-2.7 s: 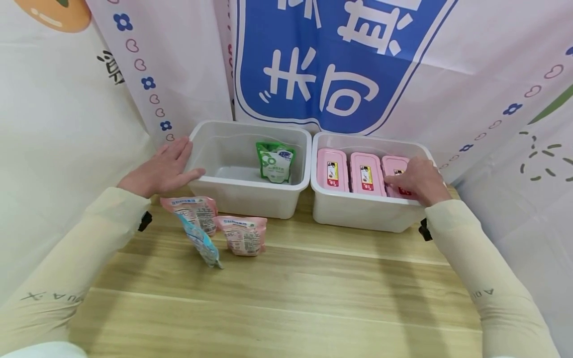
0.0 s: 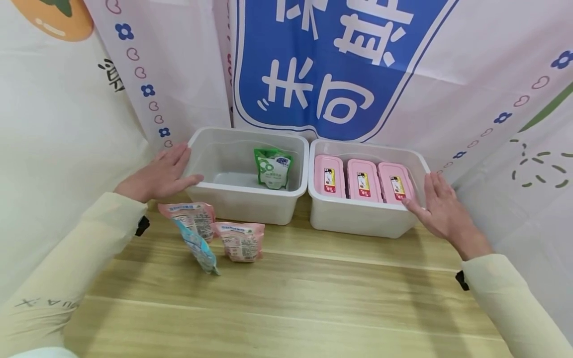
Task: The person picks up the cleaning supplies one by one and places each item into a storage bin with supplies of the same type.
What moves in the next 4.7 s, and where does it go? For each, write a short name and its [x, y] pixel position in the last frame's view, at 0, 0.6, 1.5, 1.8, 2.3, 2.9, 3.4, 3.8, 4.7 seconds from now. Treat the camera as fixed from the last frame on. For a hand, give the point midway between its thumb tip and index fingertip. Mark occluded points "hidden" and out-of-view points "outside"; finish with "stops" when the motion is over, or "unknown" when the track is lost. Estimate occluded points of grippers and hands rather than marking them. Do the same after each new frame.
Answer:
left hand: [189, 162] [188, 161] [169, 173] [165, 181] [165, 196] [171, 205] [176, 211] stops

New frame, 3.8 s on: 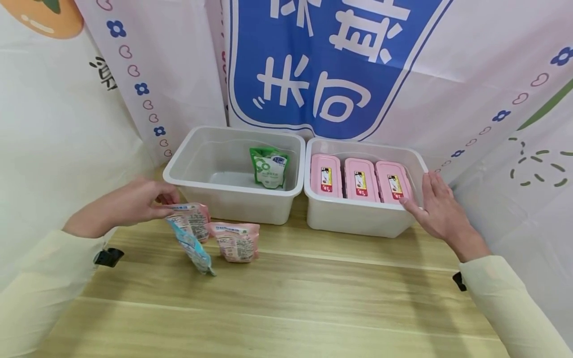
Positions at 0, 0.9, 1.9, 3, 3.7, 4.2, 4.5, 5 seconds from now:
pink refill pouch: [188, 219] [188, 218] [184, 215] [184, 200] [185, 171] [192, 149] [198, 139] [203, 130]
left hand: [170, 211] [172, 210] [168, 202] [167, 183] [164, 149] [168, 124] [175, 114] [185, 106]

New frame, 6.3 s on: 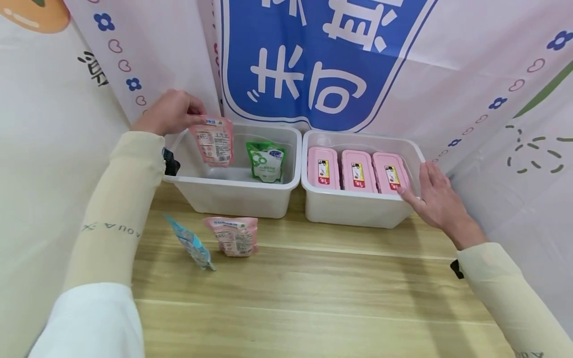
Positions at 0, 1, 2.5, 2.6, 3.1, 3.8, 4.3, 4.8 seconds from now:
pink refill pouch: [213, 141] [223, 148] [225, 158] stops
left hand: [199, 122] [211, 131] [214, 142] [213, 142] [209, 142] [196, 134] [180, 137] [175, 162]

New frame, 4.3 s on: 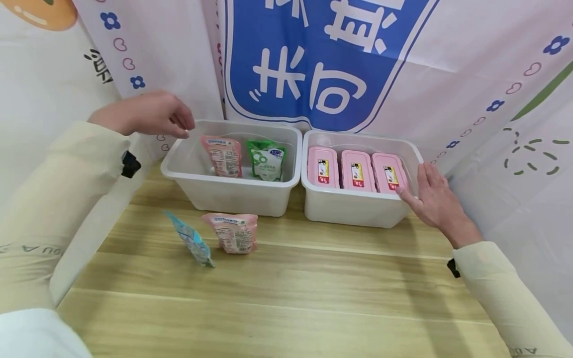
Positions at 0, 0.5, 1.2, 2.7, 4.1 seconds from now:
left hand: [183, 135] [178, 159] [173, 205] [178, 229] [175, 231]

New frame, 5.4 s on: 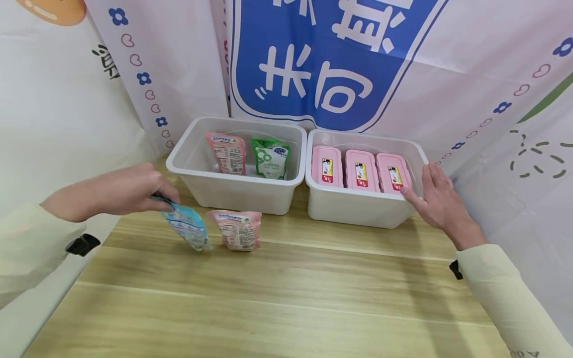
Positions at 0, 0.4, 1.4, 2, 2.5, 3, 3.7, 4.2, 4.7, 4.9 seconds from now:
blue refill pouch: [188, 225] [184, 219] [180, 196] [178, 180] [179, 165] [193, 139] [208, 123] [208, 128] [211, 139] [212, 145]
left hand: [168, 214] [166, 208] [160, 184] [159, 162] [157, 143] [169, 118] [186, 101] [188, 109] [194, 122] [195, 129]

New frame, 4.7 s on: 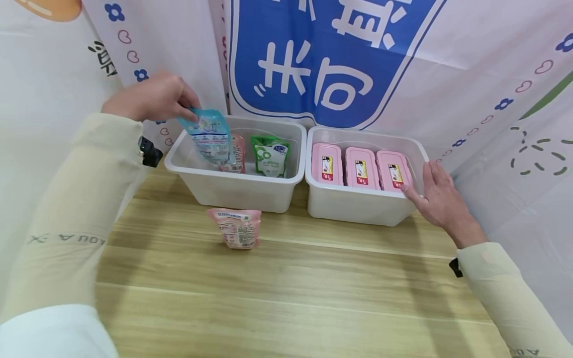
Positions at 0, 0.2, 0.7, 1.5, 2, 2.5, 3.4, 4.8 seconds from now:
blue refill pouch: [209, 137] [211, 143] [212, 150] [213, 156] [216, 159] stops
left hand: [192, 120] [194, 127] [197, 137] [200, 146] [204, 154] [206, 156] [201, 148] [221, 203]

